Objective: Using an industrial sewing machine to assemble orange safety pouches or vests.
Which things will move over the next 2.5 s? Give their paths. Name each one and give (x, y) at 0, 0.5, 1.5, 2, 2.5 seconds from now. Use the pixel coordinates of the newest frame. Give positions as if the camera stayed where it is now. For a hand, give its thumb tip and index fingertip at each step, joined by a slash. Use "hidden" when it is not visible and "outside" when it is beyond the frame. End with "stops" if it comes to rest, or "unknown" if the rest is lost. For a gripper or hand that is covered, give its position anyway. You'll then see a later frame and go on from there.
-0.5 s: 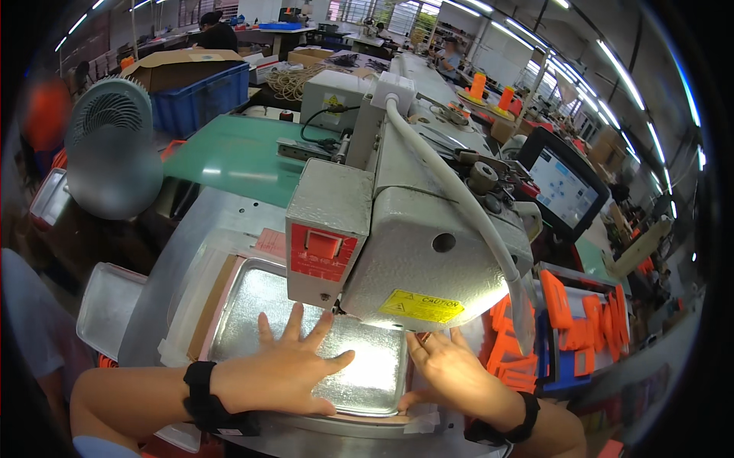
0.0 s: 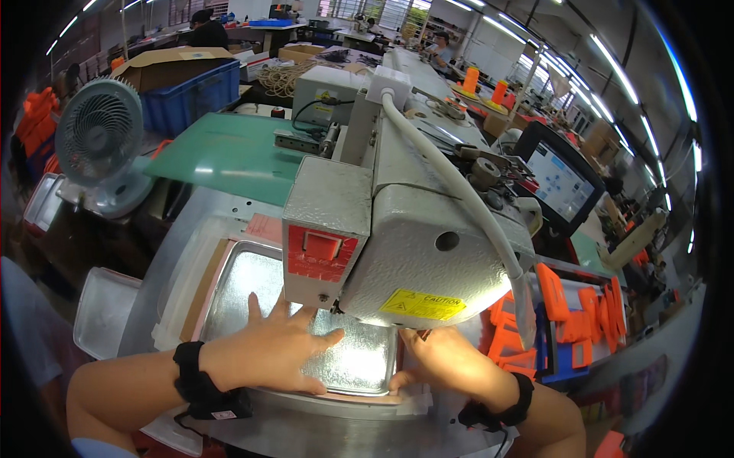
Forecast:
silver foil panel in taped sewing template: (305, 322) (308, 302) (349, 303) (351, 300) (350, 348)
left hand: (324, 391)/(337, 337) (331, 362)/(330, 316) (372, 346)/(365, 320) (363, 346)/(360, 302) (304, 369)/(294, 319)
right hand: (391, 390)/(403, 326) (394, 354)/(395, 307) (429, 306)/(414, 286) (424, 346)/(420, 269) (418, 385)/(441, 334)

